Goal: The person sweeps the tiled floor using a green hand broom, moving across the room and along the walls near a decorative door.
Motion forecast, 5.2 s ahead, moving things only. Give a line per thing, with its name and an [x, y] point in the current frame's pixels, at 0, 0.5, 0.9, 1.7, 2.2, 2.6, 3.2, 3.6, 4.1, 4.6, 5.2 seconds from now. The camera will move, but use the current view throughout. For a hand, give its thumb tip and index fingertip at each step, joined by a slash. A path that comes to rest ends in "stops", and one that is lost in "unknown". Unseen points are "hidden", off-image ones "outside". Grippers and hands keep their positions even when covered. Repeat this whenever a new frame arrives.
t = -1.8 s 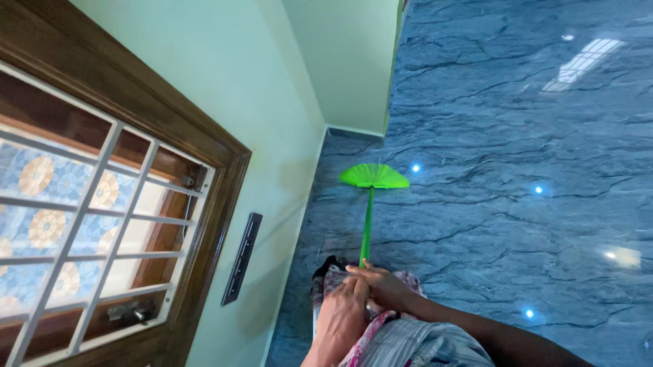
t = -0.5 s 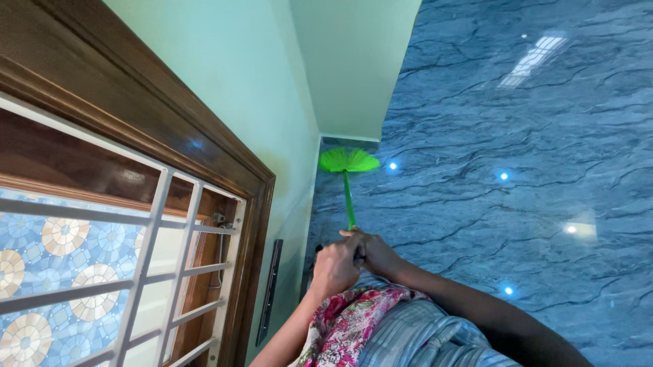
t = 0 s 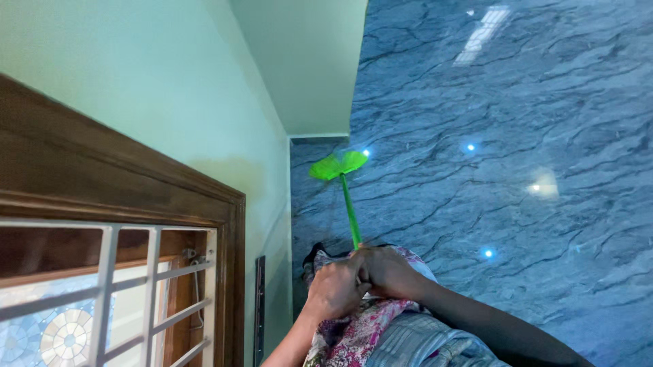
green fan-head broom: [345, 188] [404, 136] [453, 135] [457, 35] outside outside outside outside outside outside outside
left hand: [366, 286]/[359, 267] [411, 231]/[407, 222] [472, 213]/[467, 201] [468, 105]/[467, 97] [496, 16]/[491, 11] [478, 1]/outside outside outside outside outside outside
right hand: [366, 285]/[360, 273] [397, 232]/[400, 222] [448, 214]/[442, 194] [447, 116]/[443, 108] [460, 56]/[459, 51] [457, 24]/[454, 18] outside outside outside outside outside

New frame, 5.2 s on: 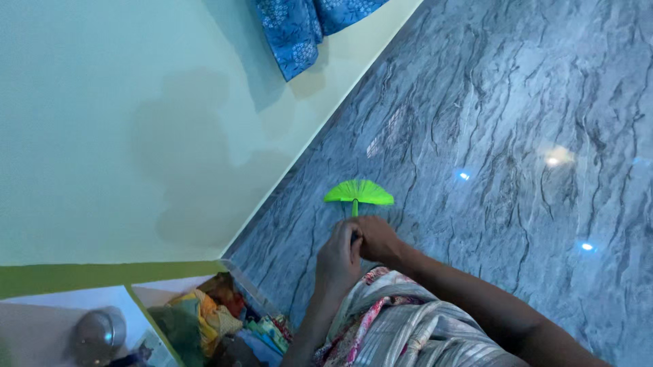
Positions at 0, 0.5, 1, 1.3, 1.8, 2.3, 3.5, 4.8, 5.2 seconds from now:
green fan-head broom: [355, 204] [369, 137] [380, 97] [381, 61] [379, 48] [408, 10] outside outside outside
left hand: [361, 243]/[357, 233] [378, 226]/[375, 218] [369, 153]/[367, 145] [359, 132]/[359, 126] [354, 109]/[355, 102] [380, 64]/[380, 55] outside outside outside
right hand: [351, 250]/[348, 237] [366, 227]/[364, 214] [365, 166]/[364, 156] [357, 147]/[357, 139] [353, 126]/[355, 116] [376, 82]/[376, 71] outside outside outside

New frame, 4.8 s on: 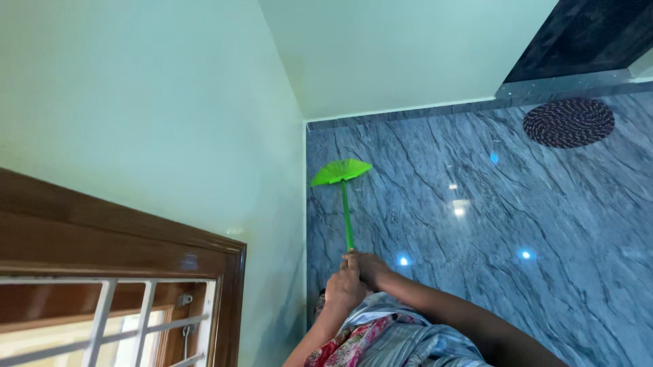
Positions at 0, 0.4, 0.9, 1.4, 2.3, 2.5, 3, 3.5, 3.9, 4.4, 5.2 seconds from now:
green fan-head broom: [344, 194] [344, 170] [337, 96] [399, 74] [462, 197] [438, 220] [488, 260] [488, 253] [579, 231] [637, 216] outside
left hand: [359, 280]/[348, 252] [359, 243]/[347, 214] [346, 151]/[347, 134] [387, 127]/[388, 119] [370, 208]/[383, 200] [358, 228]/[375, 227] [357, 268]/[371, 269] [394, 259]/[407, 263] [471, 240]/[494, 235] [544, 215]/[560, 221] outside
right hand: [349, 276]/[343, 261] [346, 246]/[347, 236] [342, 164]/[340, 155] [384, 135]/[386, 127] [375, 217]/[382, 215] [358, 239]/[368, 231] [374, 264]/[382, 258] [381, 255]/[409, 250] [468, 231]/[479, 229] [530, 217]/[538, 216] [644, 239]/outside

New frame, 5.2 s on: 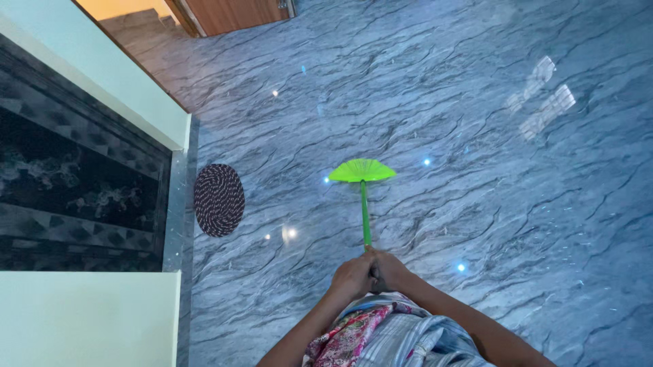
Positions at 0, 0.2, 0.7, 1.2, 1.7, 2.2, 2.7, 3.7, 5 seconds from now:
green fan-head broom: [364, 194] [372, 172] [374, 143] [342, 83] [323, 48] [307, 35] [292, 2] outside outside
left hand: [374, 279]/[373, 269] [378, 257]/[377, 239] [385, 215]/[381, 192] [361, 131]/[357, 115] [334, 106]/[332, 97] [313, 68]/[314, 61] [308, 30]/[306, 22] outside outside
right hand: [365, 281]/[363, 269] [368, 255]/[366, 246] [377, 222]/[372, 209] [356, 145]/[352, 137] [331, 116]/[330, 113] [321, 95]/[319, 90] [309, 57]/[300, 52] [242, 8]/[244, 8] outside

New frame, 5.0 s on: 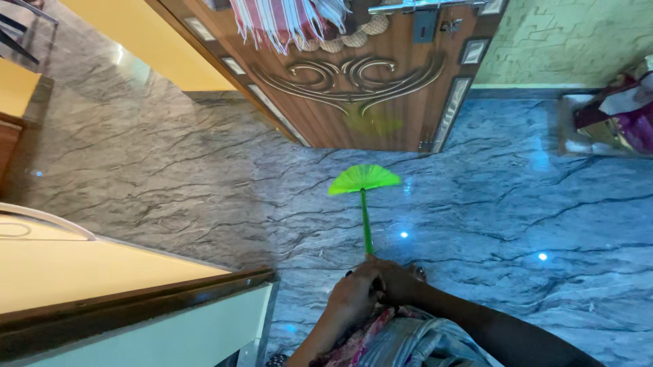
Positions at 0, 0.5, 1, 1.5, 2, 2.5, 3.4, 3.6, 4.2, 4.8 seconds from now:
green fan-head broom: [364, 202] [345, 196] [287, 176] [325, 188] [411, 250] [587, 292] outside outside outside outside
left hand: [378, 291]/[378, 279] [344, 293]/[347, 274] [283, 251]/[289, 237] [273, 245]/[280, 234] [353, 270]/[365, 265] [458, 305]/[465, 304] [641, 326]/outside outside outside outside
right hand: [371, 293]/[356, 277] [341, 299]/[330, 276] [288, 260]/[286, 246] [287, 254]/[289, 246] [360, 269]/[368, 266] [447, 294]/[460, 289] [615, 311]/[633, 306] outside outside outside

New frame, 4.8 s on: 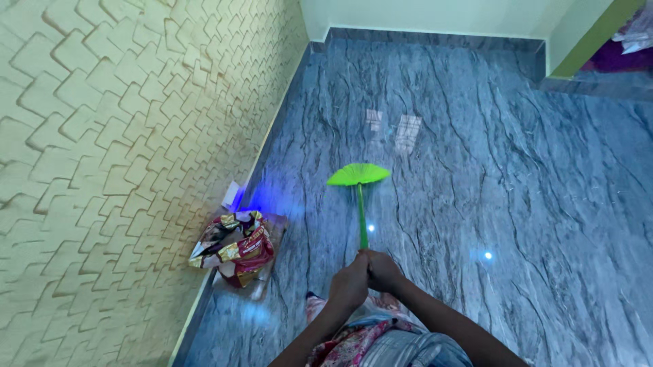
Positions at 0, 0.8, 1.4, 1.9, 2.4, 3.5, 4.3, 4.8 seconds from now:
green fan-head broom: [360, 197] [353, 128] [323, 81] [327, 50] outside outside outside outside
left hand: [364, 271]/[364, 265] [357, 195]/[360, 185] [327, 133]/[327, 118] [324, 89]/[324, 81] [338, 43]/[335, 37] outside outside outside
right hand: [355, 275]/[358, 265] [353, 201]/[350, 189] [319, 130]/[321, 126] [322, 102]/[324, 96] [331, 50]/[331, 47] outside outside outside

